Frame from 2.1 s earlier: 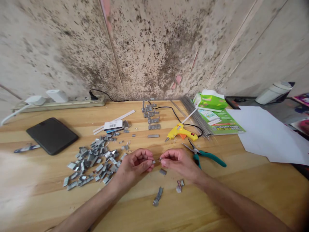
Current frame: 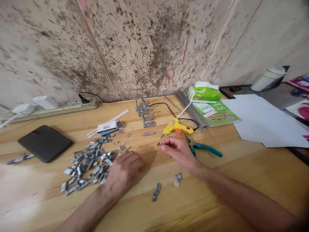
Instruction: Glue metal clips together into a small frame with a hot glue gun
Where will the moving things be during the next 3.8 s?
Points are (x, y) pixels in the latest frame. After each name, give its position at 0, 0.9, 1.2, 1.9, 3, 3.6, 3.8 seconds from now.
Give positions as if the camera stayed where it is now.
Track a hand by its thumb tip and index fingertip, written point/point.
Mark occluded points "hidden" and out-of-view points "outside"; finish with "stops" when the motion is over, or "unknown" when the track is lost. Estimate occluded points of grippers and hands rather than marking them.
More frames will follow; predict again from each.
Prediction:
small H-shaped metal piece: (159, 144) (156, 150) (154, 155) (153, 156) hidden (158, 149) hidden
left hand: (140, 162)/(144, 170) (154, 156)/(154, 153) (152, 158)/(154, 158) (152, 156)/(153, 159) (156, 163)/(153, 169) (154, 179)/(161, 187) (167, 201)/(180, 202)
right hand: (161, 146)/(160, 147) (157, 153)/(158, 154) (160, 156)/(158, 159) (157, 158)/(156, 161) (157, 167)/(158, 176) (164, 151)/(162, 154) (165, 151)/(164, 155)

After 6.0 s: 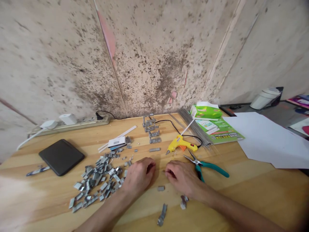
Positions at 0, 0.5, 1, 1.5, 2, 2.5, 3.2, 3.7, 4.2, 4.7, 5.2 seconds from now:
long strip of metal staples: (154, 150) (154, 150) (154, 150) (154, 150) (153, 150) (156, 135) (153, 132) stops
left hand: (151, 167)/(155, 168) (149, 164)/(153, 164) (137, 150)/(139, 147) (138, 151)/(140, 148) (139, 152)/(141, 149) stops
right hand: (168, 172)/(168, 176) (171, 161)/(171, 164) (170, 144)/(168, 146) (158, 151)/(156, 148) (156, 152)/(156, 150) (161, 135)/(160, 135) (158, 132)/(157, 132) stops

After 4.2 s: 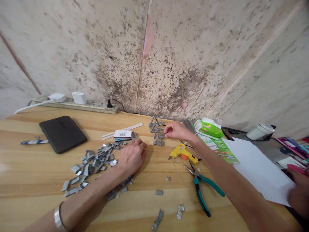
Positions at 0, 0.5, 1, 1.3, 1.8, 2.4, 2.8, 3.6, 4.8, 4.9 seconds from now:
long strip of metal staples: (162, 134) (161, 134) (161, 134) (161, 134) (160, 165) (168, 161) (167, 160) (166, 160) (166, 163) (166, 164)
left hand: (144, 151)/(146, 149) (144, 151)/(146, 149) (143, 152)/(146, 149) (144, 151)/(146, 149) (150, 151)/(152, 152) (168, 160)/(166, 164) (166, 159)/(164, 162) (167, 162)/(164, 164) stops
right hand: (166, 136)/(165, 134) (166, 136)/(165, 135) (165, 137)/(165, 135) (166, 136)/(165, 135) (163, 168)/(161, 168) (170, 161)/(167, 165) (170, 164)/(167, 169) (166, 169)/(166, 168) (181, 152)/(180, 149) (185, 152)/(187, 148)

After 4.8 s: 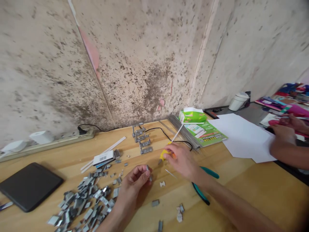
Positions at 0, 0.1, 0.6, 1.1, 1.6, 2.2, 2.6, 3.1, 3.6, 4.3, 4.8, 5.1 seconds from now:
yellow hot glue gun: (168, 151) (169, 149) (169, 150) (170, 143) (171, 144) stops
right hand: (165, 155)/(164, 152) (171, 152)/(173, 147) (172, 154)/(174, 148) (170, 150)/(173, 148) (172, 150)/(173, 148) (171, 151)/(172, 149) (172, 152)/(172, 151) (171, 153)/(171, 150) stops

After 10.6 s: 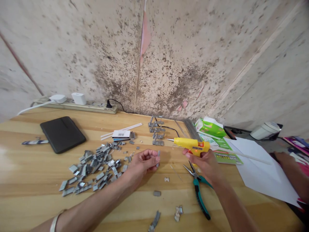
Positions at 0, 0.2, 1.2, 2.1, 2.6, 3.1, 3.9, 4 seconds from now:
yellow hot glue gun: (192, 145) (189, 152) (187, 158) stops
right hand: (186, 153)/(185, 151) (184, 161)/(184, 155) (178, 170)/(179, 170) stops

